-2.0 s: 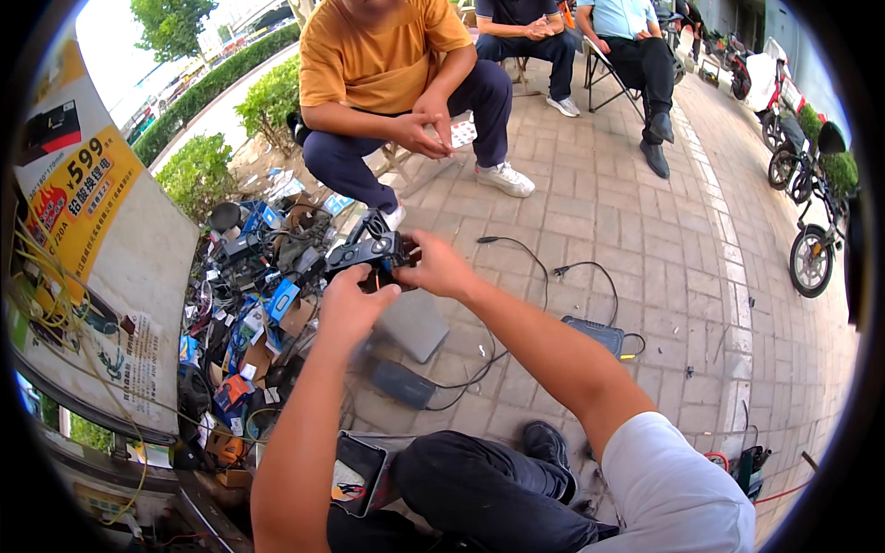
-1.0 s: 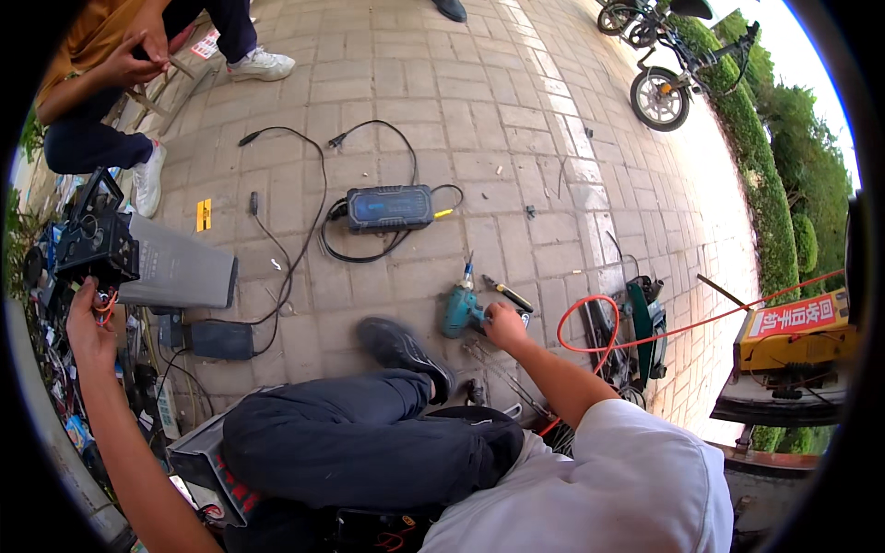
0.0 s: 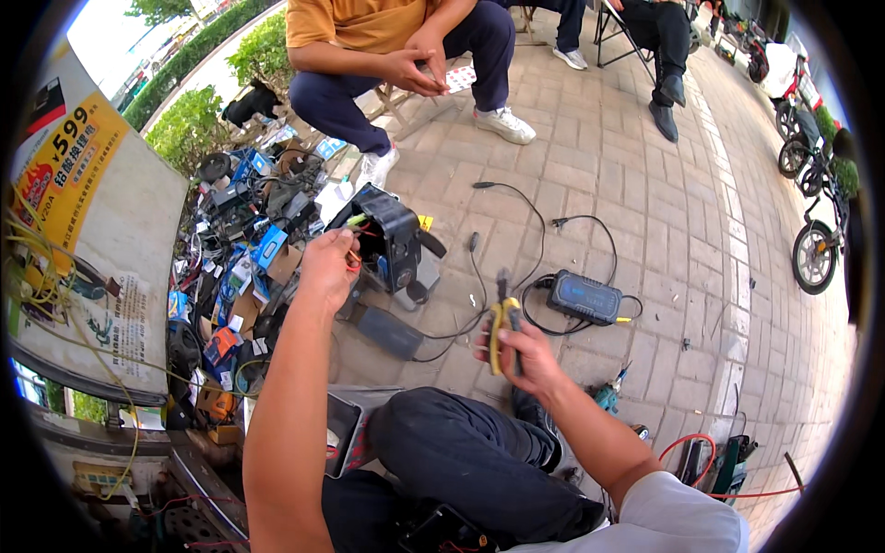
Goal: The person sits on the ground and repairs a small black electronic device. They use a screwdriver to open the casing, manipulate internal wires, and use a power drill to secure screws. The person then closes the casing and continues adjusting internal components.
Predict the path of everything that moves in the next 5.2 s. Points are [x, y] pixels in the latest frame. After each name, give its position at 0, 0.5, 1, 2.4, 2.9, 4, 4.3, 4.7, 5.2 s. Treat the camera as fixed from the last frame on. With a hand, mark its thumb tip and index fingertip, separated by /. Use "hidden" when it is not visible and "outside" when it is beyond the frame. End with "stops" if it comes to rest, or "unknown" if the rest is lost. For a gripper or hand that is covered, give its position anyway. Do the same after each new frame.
grey battery pack with black top: [394, 252] [374, 239] stops
yellow-handled pliers: [503, 324] [405, 226] [407, 254] [383, 239] [382, 240] [380, 244] [384, 245] [384, 253] [410, 268]
left hand: [348, 231]/[357, 235] [338, 220]/[342, 218] [347, 229]/[348, 224] [347, 229]/[345, 225] [348, 232]/[342, 225] [347, 235]/[345, 229] [348, 234]/[347, 229] [347, 232]/[349, 226] [348, 247]/[352, 248]
right hand: [501, 331]/[488, 318] [388, 232]/[388, 224] [408, 283]/[412, 278] [384, 268]/[392, 265] [389, 274]/[389, 267] [384, 279]/[400, 262] [391, 269]/[401, 263] [377, 273]/[382, 275] [399, 275]/[401, 287]

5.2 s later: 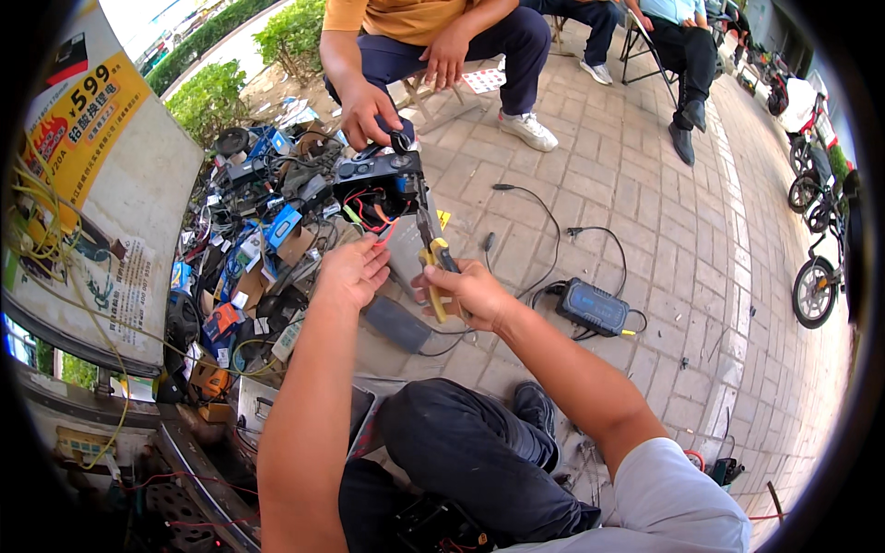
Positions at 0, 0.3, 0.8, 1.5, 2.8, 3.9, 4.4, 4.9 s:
grey battery pack with black top: [397, 225] [397, 225] [397, 225] [397, 225] [397, 225] [421, 215] [424, 220] [414, 222]
yellow-handled pliers: [436, 259] [450, 253] [426, 253] [413, 247] [417, 254] [535, 350] [566, 341] [566, 341]
teal cordless drill: [598, 427] [598, 427] [598, 427] [598, 427] [598, 427] [598, 427] [620, 418] [612, 413]
left hand: [371, 232]/[374, 234] [365, 233]/[372, 231] [374, 241]/[374, 232] [384, 243]/[380, 227] [380, 246]/[364, 213] [388, 182]/[371, 156] [403, 162]/[393, 139] [393, 150]/[392, 147]
right hand: [425, 264]/[422, 277] [436, 279]/[447, 290] [441, 279]/[449, 273] [444, 273]/[447, 271] [436, 277]/[443, 262] [522, 368]/[536, 353] [582, 454]/[611, 439] [589, 440]/[607, 423]

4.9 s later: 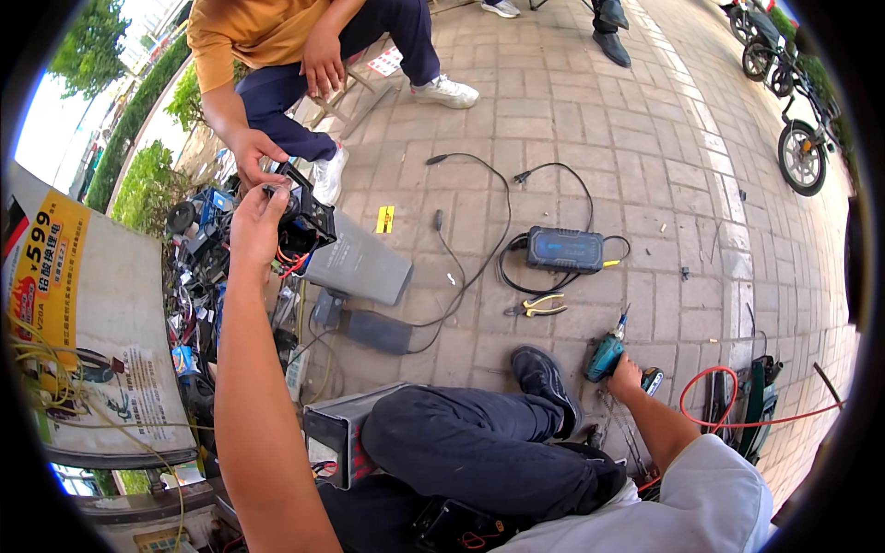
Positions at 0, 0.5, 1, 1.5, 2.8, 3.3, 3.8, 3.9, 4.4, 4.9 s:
teal cordless drill: [613, 359] [614, 359] [601, 351] [476, 238] [437, 225] [433, 215] [436, 216] [436, 216] [438, 224] [430, 222]
left hand: [283, 188]/[286, 182] [273, 179]/[284, 177] [283, 175]/[272, 202] [291, 186]/[286, 191] stops
right hand: [611, 380]/[624, 357] [611, 378]/[627, 353] [593, 364]/[606, 343] [453, 253]/[443, 240] [411, 237]/[407, 229] [415, 239]/[414, 233] [416, 240]/[415, 232] [416, 241]/[415, 233] [421, 245]/[407, 224] [413, 239]/[401, 221]

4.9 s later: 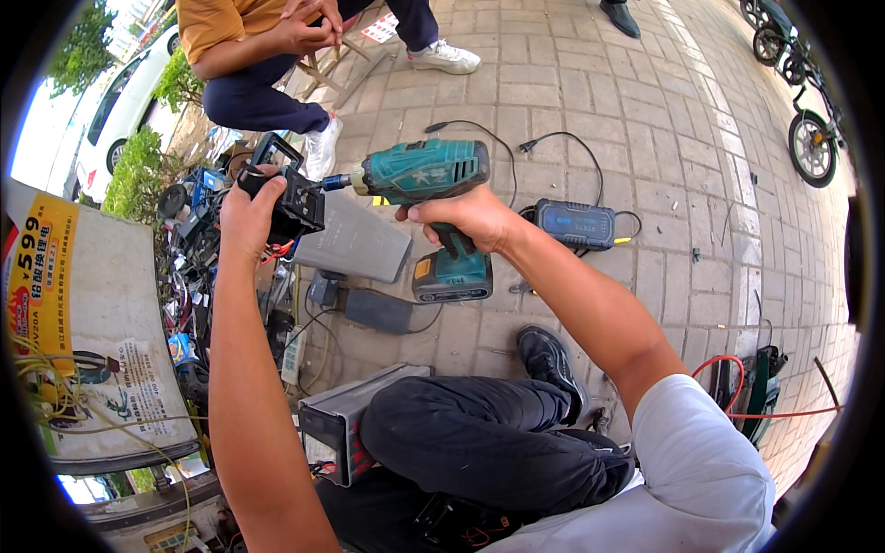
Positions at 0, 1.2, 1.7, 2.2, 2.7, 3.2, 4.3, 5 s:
teal cordless drill: [434, 202] [437, 198] [439, 201] [515, 253] [601, 321] hidden [602, 322] [602, 322]
left hand: [278, 179]/[274, 174] [279, 179]/[278, 173] [280, 179]/[277, 173] [259, 175]/[267, 167] [262, 177]/[264, 183] [258, 167]/[264, 161] [290, 191]/[278, 164] [285, 200]/[273, 162]
right hand: [413, 216]/[399, 195] [414, 213]/[410, 203] [417, 214]/[412, 204] [498, 262]/[493, 243] [594, 320]/[602, 318] [220, 182]/[230, 120] [317, 219]/[329, 194] [286, 221]/[286, 227]

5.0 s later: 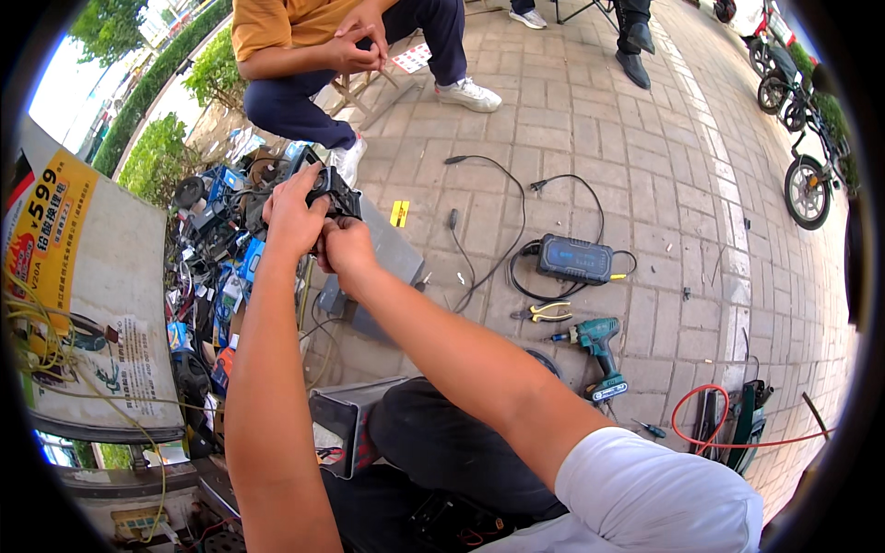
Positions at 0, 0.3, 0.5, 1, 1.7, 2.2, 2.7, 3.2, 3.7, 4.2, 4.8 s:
metal lock cylinder with orange wires: hidden hidden hidden hidden [401, 298] [458, 391] [530, 447] [512, 471] [456, 525] [454, 525] [461, 518]
left hand: [322, 202]/[315, 165] [324, 199]/[310, 180] [327, 197]/[318, 182] [331, 198]/[320, 182] [336, 199]/[316, 171] [312, 401]/[297, 366] [473, 544]/[423, 523] [458, 538]/[418, 516] [457, 542]/[426, 524] [463, 541]/[441, 528] [464, 540]/[441, 532]
right hand: [320, 221]/[318, 227] [326, 225]/[330, 233] [332, 223]/[337, 232] [335, 230]/[341, 238] [387, 291]/[397, 302] [515, 361]/[536, 380] [552, 438]/[547, 430] [533, 482]/[525, 455] [492, 536]/[476, 526] [487, 529]/[471, 519] [500, 516]/[476, 507]

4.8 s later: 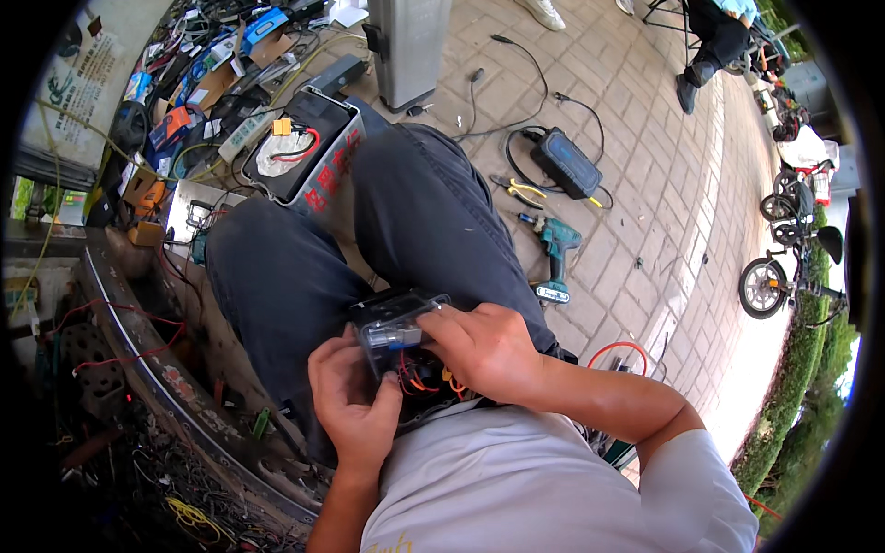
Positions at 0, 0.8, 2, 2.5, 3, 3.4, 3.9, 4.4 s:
metal lock cylinder with orange wires: [397, 335] [381, 332] [385, 331] [390, 328] [380, 330] [381, 335] [374, 328] [385, 335]
black plastic casing cap: [405, 350] [386, 347] [388, 347] [404, 348] [381, 346] [376, 346] [368, 346] [388, 347]
left hand: [384, 376]/[362, 350] [370, 376]/[335, 332] [371, 377]/[348, 352] [379, 375]/[357, 341] [362, 377]/[339, 325] [364, 382]/[334, 321] [356, 387]/[328, 328] [372, 383]/[350, 347]
right hand: [443, 351]/[425, 319] [432, 355]/[412, 319] [435, 350]/[418, 319] [437, 342]/[421, 314] [437, 357]/[416, 325] [432, 367]/[414, 336] [424, 363]/[408, 330] [442, 361]/[418, 327]

